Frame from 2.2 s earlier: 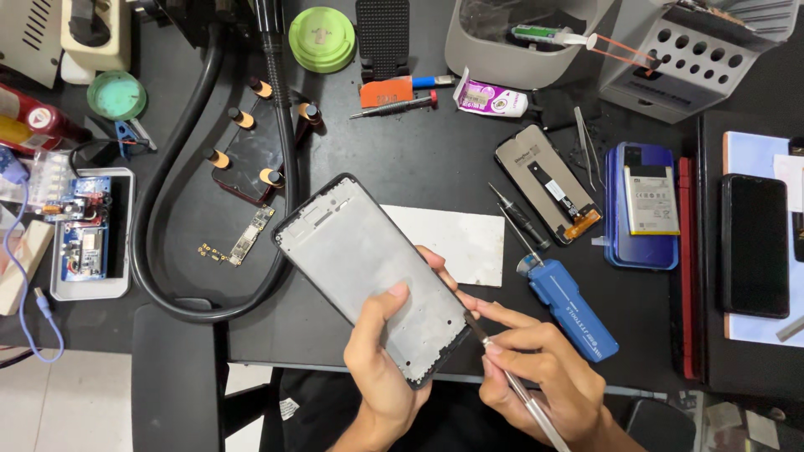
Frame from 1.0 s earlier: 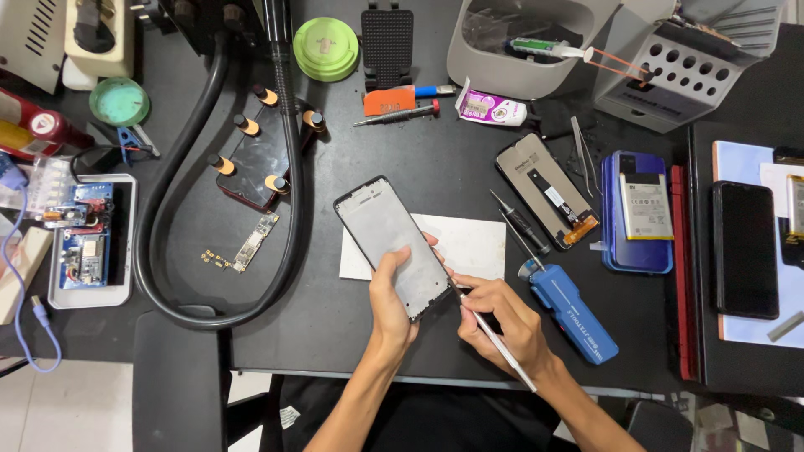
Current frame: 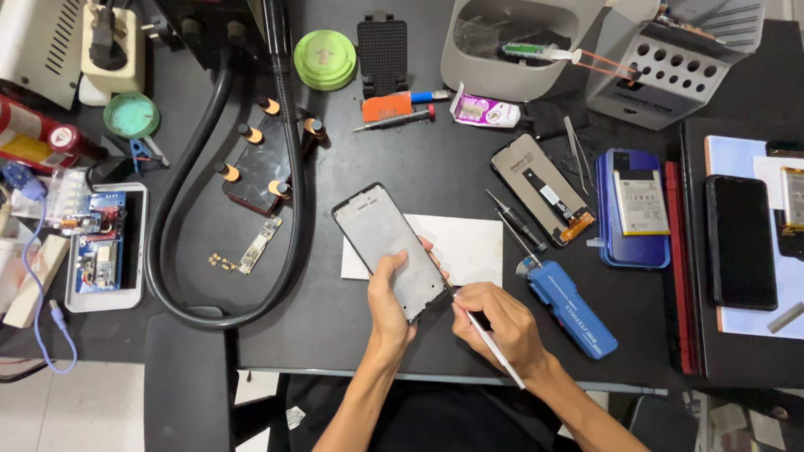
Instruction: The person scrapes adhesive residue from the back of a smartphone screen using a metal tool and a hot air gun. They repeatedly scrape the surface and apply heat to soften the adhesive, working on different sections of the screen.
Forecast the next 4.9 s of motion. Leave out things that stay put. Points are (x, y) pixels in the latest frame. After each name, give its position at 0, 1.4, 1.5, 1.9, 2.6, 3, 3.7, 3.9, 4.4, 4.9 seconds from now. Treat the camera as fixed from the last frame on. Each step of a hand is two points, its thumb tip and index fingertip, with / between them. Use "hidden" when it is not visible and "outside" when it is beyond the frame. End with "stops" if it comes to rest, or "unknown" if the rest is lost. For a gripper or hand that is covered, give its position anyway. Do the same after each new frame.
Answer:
metal craft knife: (487, 339) (491, 343) (492, 341) (492, 341) (485, 340) (482, 335) (482, 327) (483, 331) (478, 327) (501, 324)
right hand: (456, 310)/(466, 302) (459, 309)/(465, 300) (462, 309)/(467, 302) (461, 312)/(465, 302) (454, 306)/(460, 298) (451, 301)/(457, 293) (453, 294)/(458, 288) (452, 297)/(458, 289) (452, 293)/(456, 286) (478, 305)/(479, 290)

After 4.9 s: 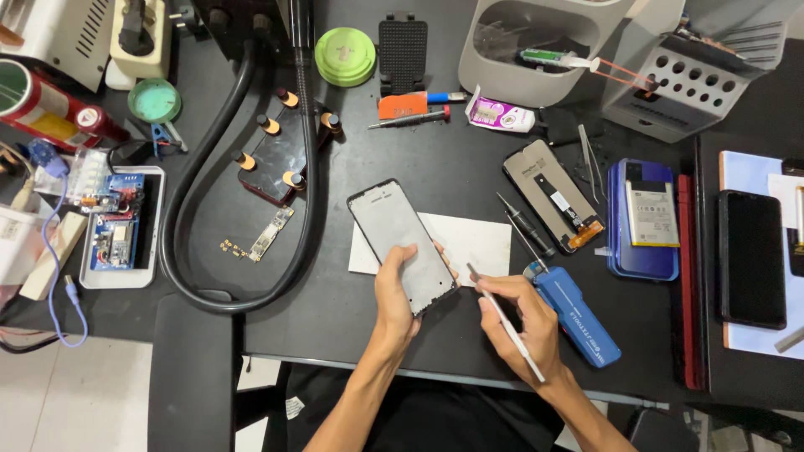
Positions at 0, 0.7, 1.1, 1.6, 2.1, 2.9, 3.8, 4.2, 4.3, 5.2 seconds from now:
metal craft knife: (506, 323) (496, 339) (492, 334) (482, 318) (483, 318) (487, 321) (486, 317) (490, 327) (490, 326) (482, 319)
right hand: (484, 303)/(486, 287) (470, 314)/(482, 311) (468, 313)/(476, 302) (461, 298)/(466, 288) (459, 292)/(464, 285) (460, 294)/(466, 289) stops

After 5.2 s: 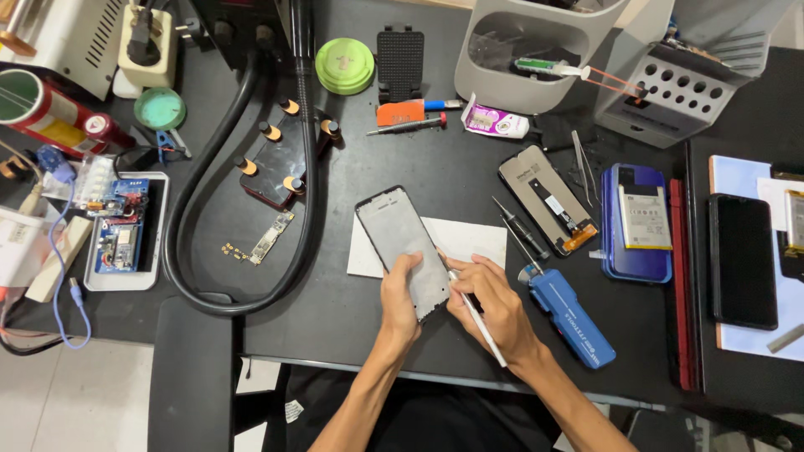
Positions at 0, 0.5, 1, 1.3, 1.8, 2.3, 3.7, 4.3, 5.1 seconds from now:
silver and black smartphone frame: (403, 252) (400, 252) (401, 253) (379, 253) (382, 253) (382, 255) (389, 254) stops
left hand: (415, 256)/(433, 251) (407, 256)/(427, 250) (409, 257)/(429, 252) (391, 255)/(415, 246) (392, 254)/(419, 247) (392, 256)/(419, 251) (400, 256)/(425, 251) stops
right hand: (454, 298)/(461, 292) (454, 302)/(459, 303) (456, 305)/(461, 305) (454, 314)/(462, 311) (460, 312)/(467, 308) (459, 314)/(465, 310) (459, 308)/(463, 298) (462, 308)/(467, 300) (452, 299)/(459, 295)

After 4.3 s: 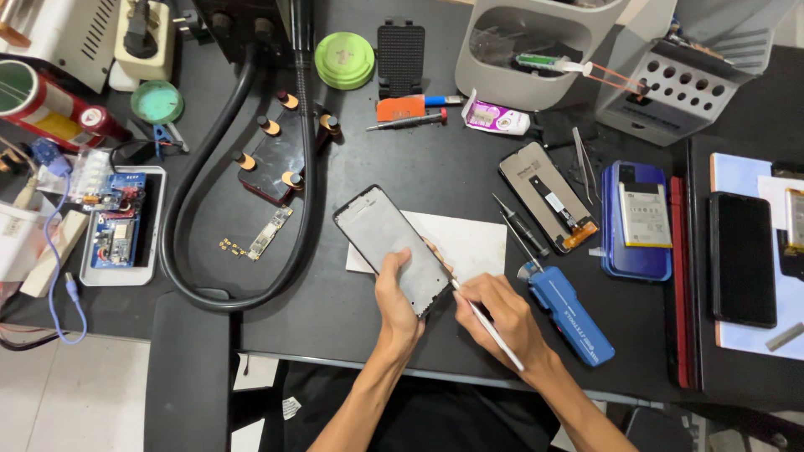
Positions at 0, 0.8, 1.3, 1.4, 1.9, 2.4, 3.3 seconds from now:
metal craft knife: (485, 323) (482, 324) (479, 311) (482, 318) (472, 309) (492, 307) (486, 328)
right hand: (462, 304)/(467, 296) (452, 295)/(459, 291) (453, 291)/(462, 287) (454, 292)/(463, 290) (450, 287)/(456, 280) (471, 294)/(475, 283) (462, 311)/(466, 295)

